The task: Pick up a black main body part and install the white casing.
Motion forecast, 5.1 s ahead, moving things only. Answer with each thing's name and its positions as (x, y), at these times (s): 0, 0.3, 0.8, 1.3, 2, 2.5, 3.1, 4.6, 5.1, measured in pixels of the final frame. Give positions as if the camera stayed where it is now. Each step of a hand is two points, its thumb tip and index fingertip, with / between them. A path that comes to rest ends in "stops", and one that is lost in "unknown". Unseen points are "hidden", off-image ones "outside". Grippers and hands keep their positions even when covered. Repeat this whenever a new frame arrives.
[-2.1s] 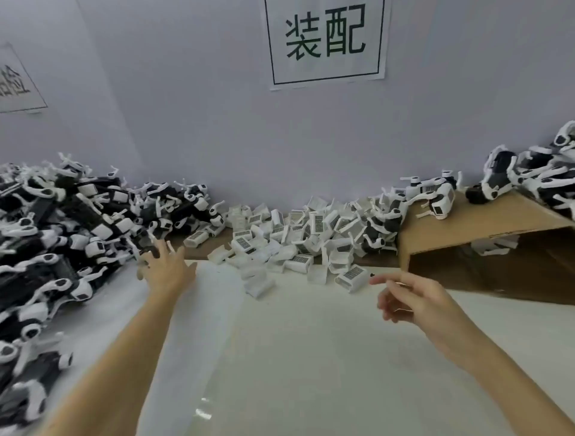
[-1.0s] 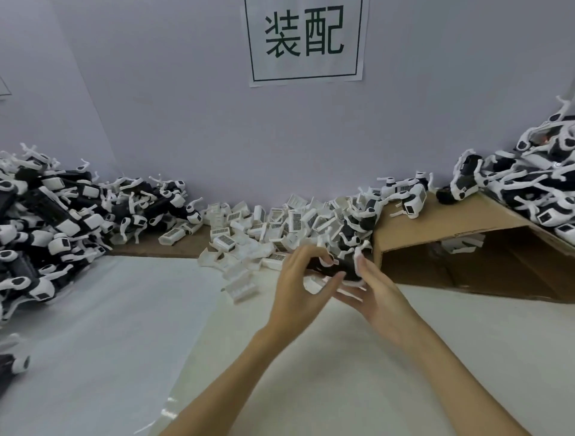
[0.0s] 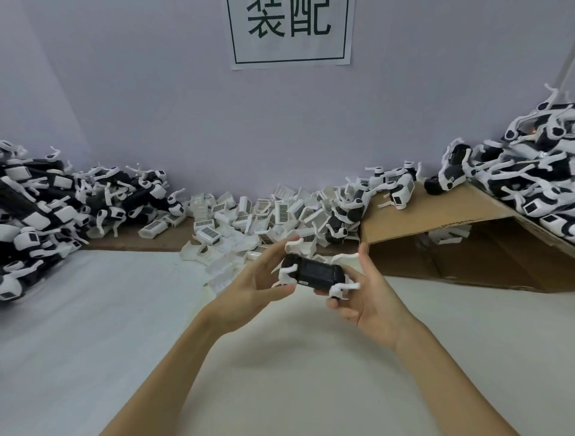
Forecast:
black robot dog body with white legs: (316, 273) (315, 261) (310, 268) (309, 264) (311, 277) (320, 276) (309, 273) (320, 280) (315, 283)
left hand: (297, 287)/(299, 240) (277, 288)/(292, 243) (289, 264)/(296, 259) (317, 289)/(299, 253) (307, 290)/(298, 246) (324, 294)/(306, 253) (279, 252)/(290, 261) (317, 270)/(316, 266) (302, 257)/(308, 272)
right hand: (358, 245)/(318, 266) (339, 261)/(326, 252) (330, 270)/(337, 239) (323, 265)/(306, 277) (319, 305)/(319, 263) (319, 303)/(321, 261) (318, 295)/(318, 264) (317, 299)/(312, 264) (313, 290)/(318, 267)

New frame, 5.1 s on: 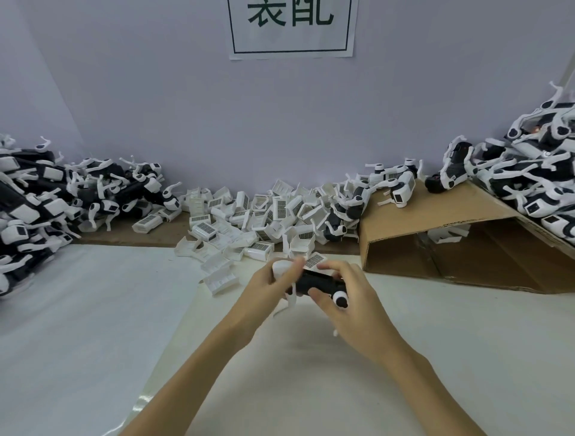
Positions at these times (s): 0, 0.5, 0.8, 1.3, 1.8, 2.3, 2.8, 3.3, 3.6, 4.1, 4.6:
black robot dog body with white legs: (314, 282) (254, 253) (258, 257) (299, 282) (315, 291) (308, 289) (308, 280) (315, 279) (321, 285) (319, 279) (311, 278)
white plastic casing: (315, 262) (310, 265) (319, 260) (348, 256) (324, 268) (311, 280) (313, 271) (317, 270) (329, 277) (324, 281) (322, 278)
left hand: (302, 256)/(307, 271) (238, 237)/(240, 250) (246, 241)/(246, 254) (287, 258)/(285, 273) (289, 264)/(300, 278) (289, 260)/(294, 280) (306, 267)/(295, 246) (308, 281)/(307, 255) (312, 286)/(319, 265) (316, 286)/(306, 261) (312, 268)/(306, 271)
right hand: (312, 290)/(318, 266) (309, 276)/(311, 252) (306, 264)/(318, 249) (365, 244)/(339, 238) (340, 261)/(326, 260) (295, 305)/(301, 269) (314, 295)/(310, 257) (318, 287)/(326, 259) (337, 277)/(320, 263) (324, 292)/(327, 270) (316, 295)/(321, 260)

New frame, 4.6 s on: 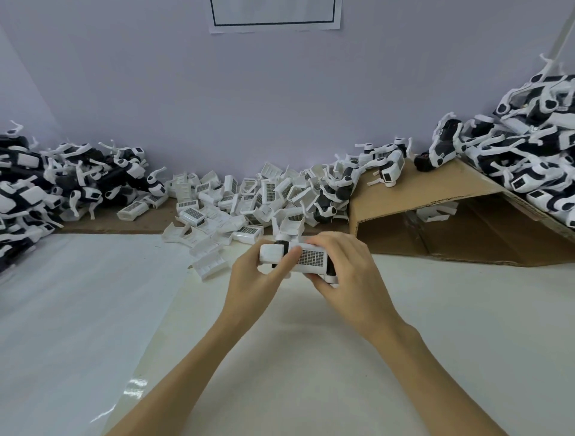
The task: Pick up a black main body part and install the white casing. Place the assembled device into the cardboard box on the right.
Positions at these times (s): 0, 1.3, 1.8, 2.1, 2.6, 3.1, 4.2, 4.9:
black robot dog body with white legs: (299, 258) (306, 253) (308, 256) (416, 124) hidden hidden hidden hidden
white plastic casing: (311, 258) (310, 241) (314, 251) hidden hidden hidden hidden hidden
black robot dog body with white legs: hidden hidden hidden hidden hidden hidden (147, 241) (201, 266)
black robot dog body with white legs: hidden hidden hidden hidden hidden hidden outside (80, 281)
left hand: (300, 248)/(294, 251) (329, 271)/(294, 249) (285, 237)/(292, 254) (249, 228)/(283, 247) (267, 239)/(286, 263) (140, 198)/(108, 183) (153, 244)/(163, 200) (166, 210)/(166, 225)
right hand: (305, 275)/(309, 240) (324, 265)/(315, 227) (314, 271)/(310, 240) (421, 130)/(409, 135) (323, 222)/(308, 224) (207, 234)/(196, 229) (227, 227)/(212, 229) (216, 229)/(210, 214)

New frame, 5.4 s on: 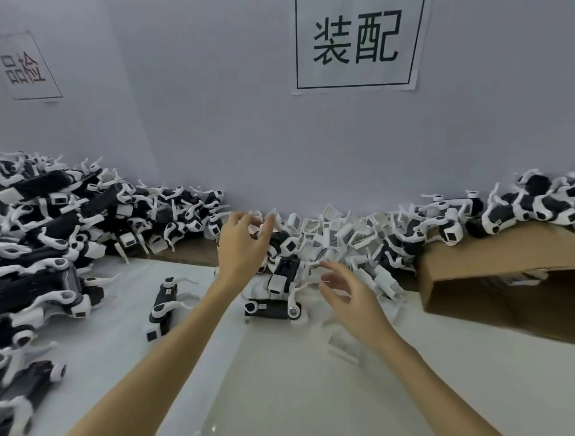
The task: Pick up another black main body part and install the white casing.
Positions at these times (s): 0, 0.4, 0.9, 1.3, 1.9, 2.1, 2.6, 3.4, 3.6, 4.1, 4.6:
black robot dog body with white legs: (275, 243) (367, 292) (376, 293) (371, 299) (372, 308) (376, 304) (378, 297) (376, 308) (380, 314) (390, 306) (397, 310)
black robot dog body with white legs: (228, 265) (246, 269) stops
left hand: (272, 215)/(264, 230) (383, 273)/(356, 274) (367, 289)/(353, 259) (359, 283)/(353, 267) (347, 272)/(342, 287) (353, 286)/(354, 279) (353, 280)/(353, 264) (366, 290)/(374, 321) (371, 297)/(377, 327) (354, 271)/(372, 293) (388, 293)/(393, 276)
right hand: (320, 285)/(319, 263) (372, 314)/(383, 280) (414, 300)/(397, 286) (393, 306)/(385, 292) (397, 323)/(387, 285) (415, 291)/(380, 304) (389, 313)/(384, 295) (432, 285)/(393, 299) (421, 291)/(389, 300) (383, 320)/(391, 298) (391, 318)/(405, 296)

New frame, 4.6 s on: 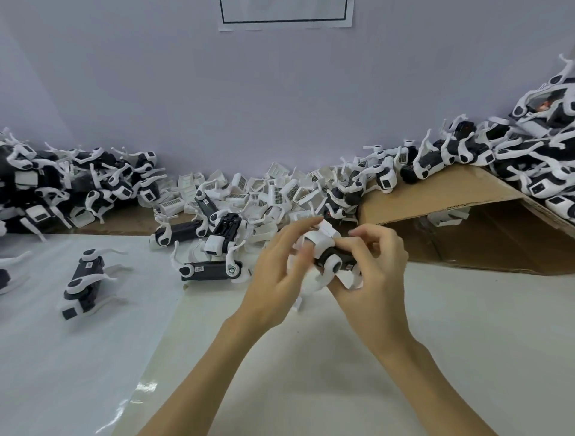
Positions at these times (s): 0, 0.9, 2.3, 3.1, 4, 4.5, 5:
black robot dog body with white legs: (327, 255) (281, 263) (258, 243) (292, 267) (309, 269) (315, 263) (318, 270)
white plastic casing: (285, 296) (285, 296) (305, 271) (331, 237) (313, 263) (324, 256) (325, 271)
left hand: (313, 238)/(323, 223) (214, 215)/(272, 242) (221, 208)/(240, 230) (267, 225)/(279, 249) (282, 221)/(304, 249) (325, 250)/(315, 247) (313, 283)/(318, 244)
right hand: (324, 264)/(335, 241) (291, 296)/(309, 242) (304, 277)/(309, 265) (341, 245)/(331, 246) (307, 284)/(309, 250) (314, 280)/(317, 244) (327, 285)/(329, 264)

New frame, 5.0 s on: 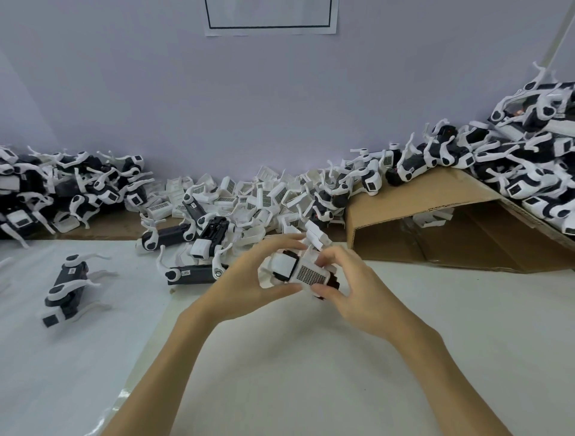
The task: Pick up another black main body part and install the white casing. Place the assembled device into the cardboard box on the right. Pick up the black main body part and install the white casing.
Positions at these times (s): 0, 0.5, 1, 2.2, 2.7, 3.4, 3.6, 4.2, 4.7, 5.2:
black robot dog body with white legs: (304, 271) (300, 271) (547, 67) hidden hidden hidden hidden hidden hidden hidden
black robot dog body with white legs: (209, 237) (209, 237) hidden (261, 223) (246, 235) (311, 263) (309, 260) (310, 250) (313, 257) (321, 258)
black robot dog body with white legs: (193, 274) (193, 274) (193, 274) (260, 268) (258, 279) (230, 262) stops
left hand: (299, 285)/(304, 246) (298, 268)/(292, 243) (258, 232)/(254, 225) (261, 253)/(254, 229) (261, 241)/(249, 231) (302, 270)/(306, 223) (300, 273)/(286, 209) (296, 250)/(291, 224) (309, 280)/(301, 235) (291, 278)/(307, 228)
right hand: (313, 286)/(315, 265) (307, 277)/(304, 262) (523, 85)/(482, 103) (321, 272)/(307, 270) (317, 278)/(301, 278) (328, 246)/(320, 255) (327, 253)/(326, 234) (328, 254)/(322, 237) (364, 233)/(331, 229) (353, 250)/(330, 243)

